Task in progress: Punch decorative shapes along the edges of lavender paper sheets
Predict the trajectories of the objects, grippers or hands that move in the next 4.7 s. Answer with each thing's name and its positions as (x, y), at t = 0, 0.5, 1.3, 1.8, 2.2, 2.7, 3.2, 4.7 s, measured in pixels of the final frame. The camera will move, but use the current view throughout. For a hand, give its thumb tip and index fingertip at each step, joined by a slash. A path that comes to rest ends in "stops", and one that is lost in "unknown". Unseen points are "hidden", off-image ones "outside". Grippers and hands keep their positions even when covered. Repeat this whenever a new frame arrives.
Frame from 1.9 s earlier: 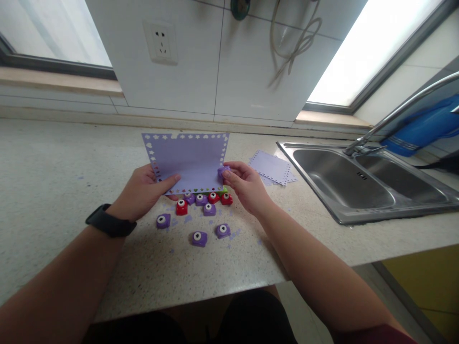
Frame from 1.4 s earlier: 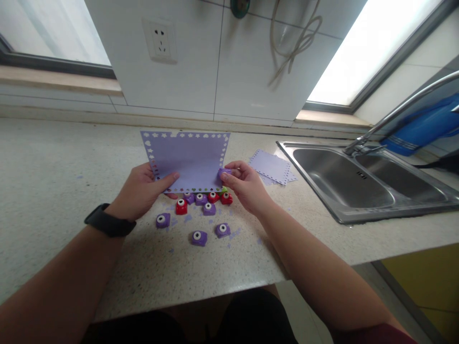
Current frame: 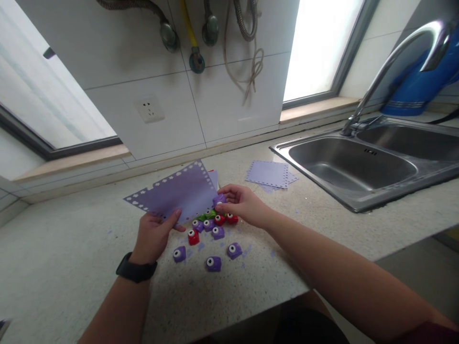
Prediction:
left hand: (182, 209)/(181, 217) (186, 210)/(178, 203) (186, 211)/(181, 205) stops
right hand: (214, 211)/(217, 196) (217, 199)/(218, 192) (218, 194)/(218, 190) (219, 193)/(219, 189) (220, 191)/(218, 189) (221, 189)/(219, 189) (221, 189)/(218, 189) (216, 200)/(218, 191)

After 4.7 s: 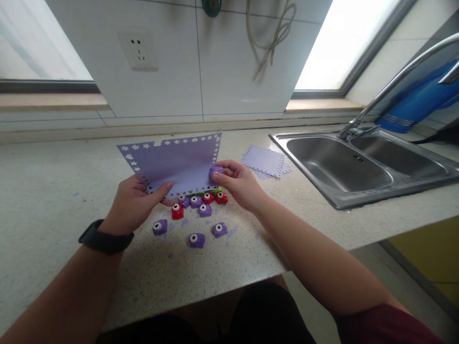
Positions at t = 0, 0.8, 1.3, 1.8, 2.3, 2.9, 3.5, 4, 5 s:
lavender paper sheet with punched edges: (174, 166) (171, 165) (169, 165) (166, 160) (162, 155) (175, 190) (186, 199) (169, 210) (162, 213)
purple craft punch: (216, 173) (217, 173) (217, 174) (219, 169) (228, 161) (216, 167) (215, 173) (211, 171) (203, 178)
left hand: (174, 185)/(170, 173) (172, 183)/(167, 173) (171, 182)/(165, 175) (169, 179)/(162, 174) (165, 174)/(163, 173) (165, 182)/(167, 171) (168, 173)/(185, 177) (158, 200)/(166, 198) (148, 202)/(152, 211)
right hand: (212, 175)/(214, 167) (212, 177)/(215, 166) (210, 181)/(214, 167) (216, 169)/(217, 163) (228, 152)/(228, 159) (217, 165)/(213, 167) (212, 171)/(211, 169) (212, 167)/(210, 168) (201, 189)/(208, 172)

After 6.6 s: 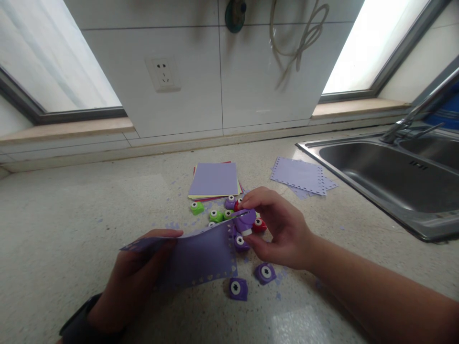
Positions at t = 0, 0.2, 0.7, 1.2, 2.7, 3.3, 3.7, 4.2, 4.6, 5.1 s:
lavender paper sheet with punched edges: (192, 256) (192, 255) (190, 250) (189, 248) (185, 244) stops
purple craft punch: (245, 222) (242, 222) (234, 221) (235, 214) (232, 217) (232, 217) (231, 217) (230, 217) (230, 214) (230, 212)
left hand: (170, 240)/(178, 238) (171, 239)/(179, 237) (177, 242)/(178, 246) (180, 238)/(178, 240) (176, 237)/(174, 243) (178, 238)/(173, 241) (176, 239)/(174, 241) stops
right hand: (246, 238)/(245, 209) (244, 240)/(241, 210) (233, 231)/(232, 212) (236, 216)/(231, 208) (232, 219)/(230, 210) (231, 221)/(230, 209) (231, 220)/(229, 208) (229, 220)/(226, 206) (230, 217)/(227, 204) (231, 215)/(232, 202)

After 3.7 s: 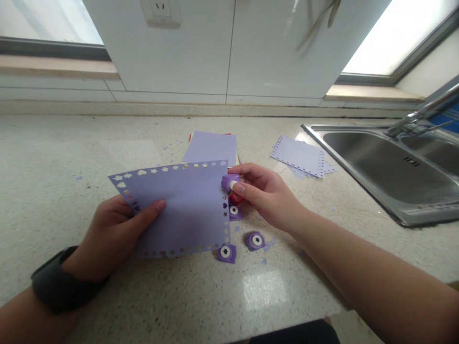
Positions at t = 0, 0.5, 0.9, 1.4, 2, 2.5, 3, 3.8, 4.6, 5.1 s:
left hand: (167, 201)/(164, 204) (167, 202)/(166, 204) (169, 202)/(166, 204) (166, 204)/(166, 205) (168, 204)/(166, 203) (168, 205)/(166, 207) (165, 207)/(163, 211) stops

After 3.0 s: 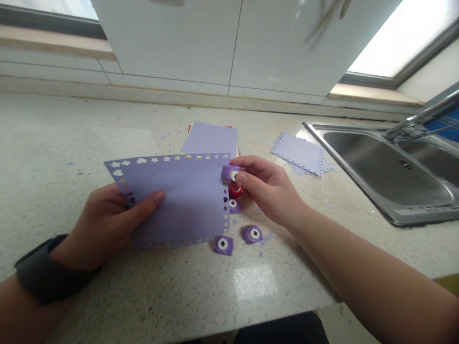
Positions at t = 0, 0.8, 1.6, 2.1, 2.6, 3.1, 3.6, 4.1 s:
right hand: (233, 175)/(230, 164) (233, 176)/(229, 165) (233, 173)/(232, 163) (233, 174)/(235, 164) (228, 183)/(235, 169) (230, 181)/(230, 167) (233, 176)/(230, 165) (234, 177)/(230, 165)

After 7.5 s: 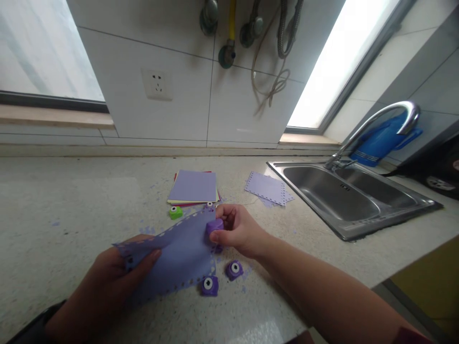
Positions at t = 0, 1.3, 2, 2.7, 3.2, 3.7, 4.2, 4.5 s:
lavender paper sheet with punched edges: (173, 254) (164, 242) (167, 243) (156, 258) (153, 265) (154, 261) (150, 247) (148, 237)
purple craft punch: (214, 228) (227, 196) (224, 205) hidden hidden hidden hidden hidden
left hand: (160, 249)/(164, 246) (152, 234)/(153, 224) (151, 233)/(156, 222) (145, 238)/(150, 231) (144, 244)/(149, 239) (142, 243)/(148, 235) (137, 233)/(144, 223) (136, 226)/(144, 213)
right hand: (207, 245)/(216, 223) (224, 198)/(222, 192) (221, 207)/(221, 205) (228, 208)/(229, 213) (226, 209)/(229, 216) (225, 212)/(231, 215) (229, 223)/(234, 220) (233, 237)/(236, 229)

